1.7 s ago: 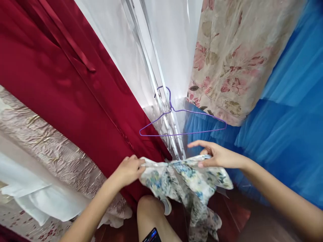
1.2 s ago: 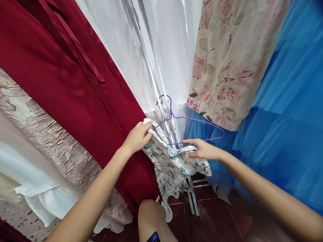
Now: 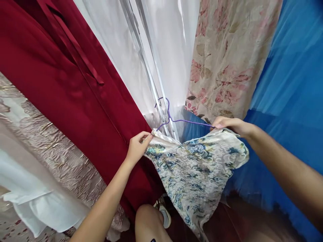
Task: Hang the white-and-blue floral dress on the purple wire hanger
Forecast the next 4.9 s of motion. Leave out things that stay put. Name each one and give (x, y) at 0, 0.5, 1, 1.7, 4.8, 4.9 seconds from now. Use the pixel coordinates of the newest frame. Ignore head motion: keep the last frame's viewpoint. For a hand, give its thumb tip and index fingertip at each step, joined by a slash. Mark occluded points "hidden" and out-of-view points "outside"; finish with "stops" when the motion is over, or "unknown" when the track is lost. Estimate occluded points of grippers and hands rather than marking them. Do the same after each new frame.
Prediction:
white-and-blue floral dress: (194, 173) (191, 174) (182, 161) (198, 163) (166, 181) (167, 183)
purple wire hanger: (174, 126) (173, 125) (173, 124) (188, 107) (164, 129) (164, 129)
left hand: (152, 137)/(152, 135) (150, 136)/(152, 136) (137, 148)/(139, 148) (141, 142)/(145, 139) unknown

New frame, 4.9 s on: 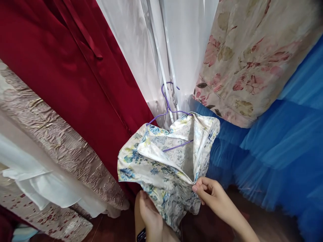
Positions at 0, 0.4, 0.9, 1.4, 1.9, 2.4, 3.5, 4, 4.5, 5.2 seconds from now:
white-and-blue floral dress: (168, 173) (173, 160) (174, 161) (175, 158) (171, 156) (172, 156) (178, 154) (183, 153) (195, 173) (190, 201)
left hand: (140, 192)/(147, 187) (186, 192)/(183, 187) (192, 191)/(189, 186) (190, 193)/(192, 200) (188, 197)/(191, 198) (187, 196)/(188, 197) (148, 119)/(150, 126) (127, 140)/(125, 148) (162, 155)/(165, 160) (189, 170)/(190, 169)
right hand: (193, 185)/(198, 196) (188, 191)/(194, 200) (191, 194)/(196, 203) (189, 187)/(196, 201) (176, 145)/(180, 155) (173, 135)/(175, 142) (180, 153)/(184, 159) (180, 172)/(184, 180) (196, 178)/(201, 188) (194, 206)/(186, 194)

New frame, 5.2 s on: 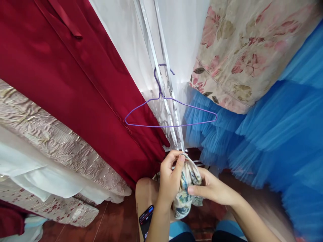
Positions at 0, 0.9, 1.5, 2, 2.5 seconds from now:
white-and-blue floral dress: (186, 185) (204, 153) (180, 148) (180, 139) (182, 143)
left hand: (184, 157)/(186, 156) (176, 162)/(175, 165) (135, 148)/(136, 151) (134, 106)/(134, 101) (135, 115)/(137, 116)
right hand: (189, 190)/(182, 180) (208, 84)/(206, 93) (187, 99)/(185, 108) (189, 101)/(187, 107) (223, 114)/(209, 128)

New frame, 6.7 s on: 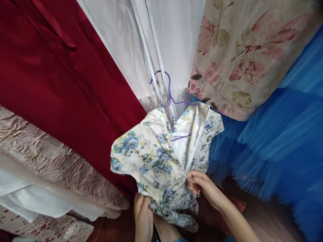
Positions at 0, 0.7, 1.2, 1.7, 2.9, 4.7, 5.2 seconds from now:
white-and-blue floral dress: (169, 161) (182, 149) (176, 151) (172, 156) (180, 144) (218, 241) (231, 238)
left hand: (150, 191)/(149, 187) (189, 185)/(189, 183) (193, 189)/(195, 194) (187, 181)/(192, 181) (114, 125)/(117, 132) (207, 205)/(210, 232) (190, 221)/(186, 234)
right hand: (188, 178)/(193, 186) (191, 186)/(196, 201) (189, 148)/(189, 158) (180, 123)/(180, 133) (183, 156)/(188, 169) unknown

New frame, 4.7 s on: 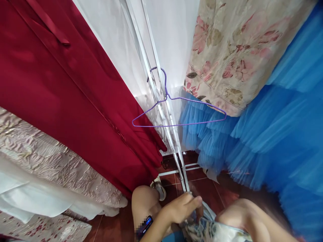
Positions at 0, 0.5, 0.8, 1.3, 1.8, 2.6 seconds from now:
white-and-blue floral dress: (212, 229) (224, 226) (231, 214) (173, 176) (160, 152) (179, 154)
left hand: (202, 197)/(205, 222) (187, 212)/(183, 225) (186, 241)/(169, 235) (136, 154)/(138, 155) (134, 123)/(132, 125) (143, 128)/(143, 130)

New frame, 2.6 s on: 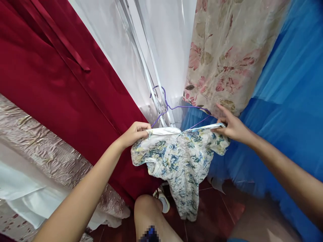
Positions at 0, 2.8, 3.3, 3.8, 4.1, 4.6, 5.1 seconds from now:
white-and-blue floral dress: (179, 160) hidden hidden (163, 171) (162, 167) (160, 165) (163, 169)
purple wire hanger: (174, 114) hidden hidden (159, 120) stops

